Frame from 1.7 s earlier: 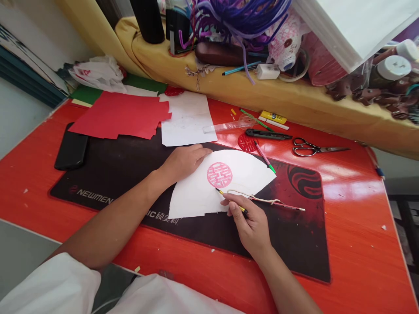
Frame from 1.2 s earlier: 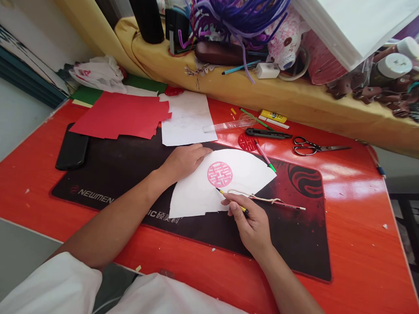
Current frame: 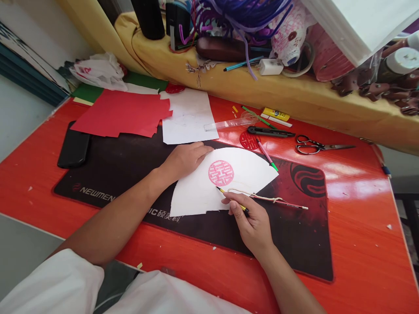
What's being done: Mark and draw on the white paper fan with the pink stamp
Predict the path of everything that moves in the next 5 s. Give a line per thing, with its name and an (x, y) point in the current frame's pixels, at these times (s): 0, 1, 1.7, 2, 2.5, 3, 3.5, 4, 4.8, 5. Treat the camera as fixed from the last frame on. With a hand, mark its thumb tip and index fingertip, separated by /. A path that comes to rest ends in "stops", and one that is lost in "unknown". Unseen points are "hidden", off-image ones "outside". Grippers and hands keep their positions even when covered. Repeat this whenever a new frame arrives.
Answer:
yellow pen with string tied on: (232, 199) (232, 198) (231, 200) (231, 201) (230, 201) (230, 203) (268, 199) (229, 215) (220, 220) (239, 212)
right hand: (231, 201)/(222, 195) (231, 200)/(222, 194) (230, 202)/(221, 196) (229, 202)/(221, 196) (230, 203)/(221, 197) (228, 204)/(220, 199) (277, 196)/(263, 193) (228, 218)/(218, 212) (220, 222)/(210, 217) (243, 211)/(230, 208)

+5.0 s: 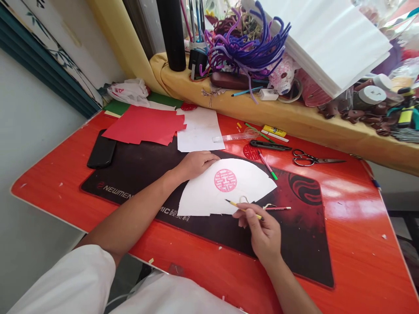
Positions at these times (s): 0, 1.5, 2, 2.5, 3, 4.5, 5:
yellow pen with string tied on: (244, 209) (309, 185) (305, 189) (299, 188) (302, 188) (287, 165) (286, 166)
red pencil with string tied on: (276, 208) (322, 174) (326, 173) stops
left hand: (215, 160)/(220, 161) (201, 152)/(204, 152) (198, 161)/(198, 166) stops
right hand: (248, 208)/(236, 207) (317, 181)/(301, 180) (312, 184)/(298, 183) (308, 183)/(294, 182) (311, 185)/(295, 184) (283, 173)/(278, 169) (285, 180)/(278, 180)

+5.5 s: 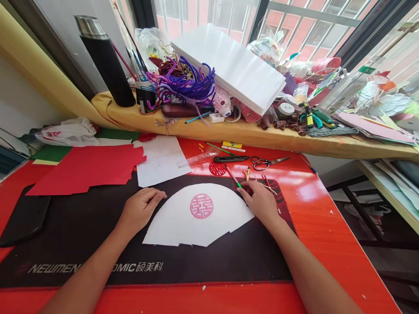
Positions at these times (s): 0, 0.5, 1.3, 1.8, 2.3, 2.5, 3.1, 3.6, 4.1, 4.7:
yellow pen with string tied on: (247, 174) (247, 174) (247, 174) (248, 178) (247, 184) (246, 185) (251, 185) (263, 198) (283, 200) (293, 207)
red pencil with string tied on: (267, 183) (267, 183) (267, 183) (267, 183) (267, 183) (267, 183) (262, 199) (257, 212) (259, 215) (262, 193)
right hand: (239, 188)/(240, 186) (242, 187)/(241, 187) (249, 180)/(246, 181) (250, 181)/(244, 179) (249, 185)/(245, 185) (248, 186)/(244, 186) (253, 186)/(253, 188) (260, 189)/(266, 192) (273, 180)/(278, 193) (286, 186)/(286, 197)

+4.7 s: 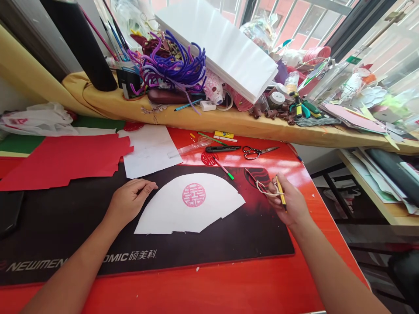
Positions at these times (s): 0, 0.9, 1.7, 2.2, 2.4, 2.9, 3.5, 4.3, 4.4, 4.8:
yellow pen with string tied on: (281, 192) (271, 200) (264, 204) (257, 197) (255, 191) (257, 186) (256, 189) stops
left hand: (153, 183)/(156, 189) (154, 183)/(157, 189) (155, 185)/(158, 191) (156, 184)/(158, 192) (156, 184)/(158, 191) (156, 184)/(158, 190) (156, 183)/(158, 190) (156, 182)/(158, 172) stops
right hand: (275, 172)/(275, 183) (270, 181)/(265, 192) (262, 183)/(256, 196) (263, 179)/(256, 191) (263, 176)/(255, 186) (268, 177)/(258, 183) (265, 177)/(260, 187) (260, 177)/(256, 184) stops

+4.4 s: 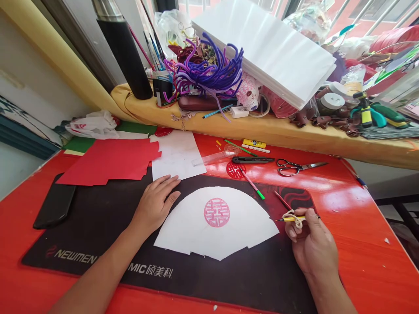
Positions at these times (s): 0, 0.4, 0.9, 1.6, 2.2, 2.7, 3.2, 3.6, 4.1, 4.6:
left hand: (179, 191)/(181, 180) (178, 190)/(181, 182) (174, 189)/(178, 183) (171, 189)/(176, 187) (171, 188)/(176, 186) (171, 188)/(176, 186) (172, 188)/(176, 187) (172, 189)/(177, 189) stops
right hand: (307, 207)/(296, 213) (306, 207)/(296, 213) (311, 208)/(296, 215) (314, 212)/(293, 214) (312, 211)/(292, 214) (311, 211)/(291, 214) (315, 212)/(292, 215) (316, 212)/(293, 215) (322, 215)/(297, 218) (317, 213)/(292, 215)

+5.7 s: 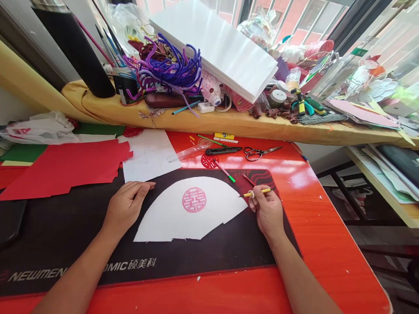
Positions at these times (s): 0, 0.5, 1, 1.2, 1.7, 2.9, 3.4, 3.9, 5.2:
right hand: (255, 186)/(256, 192) (264, 184)/(251, 186) (264, 184)/(255, 191) (263, 184)/(253, 191) (262, 184)/(252, 190) (264, 182)/(253, 190) (265, 182)/(254, 190) (265, 182)/(254, 189) (275, 183)/(264, 192)

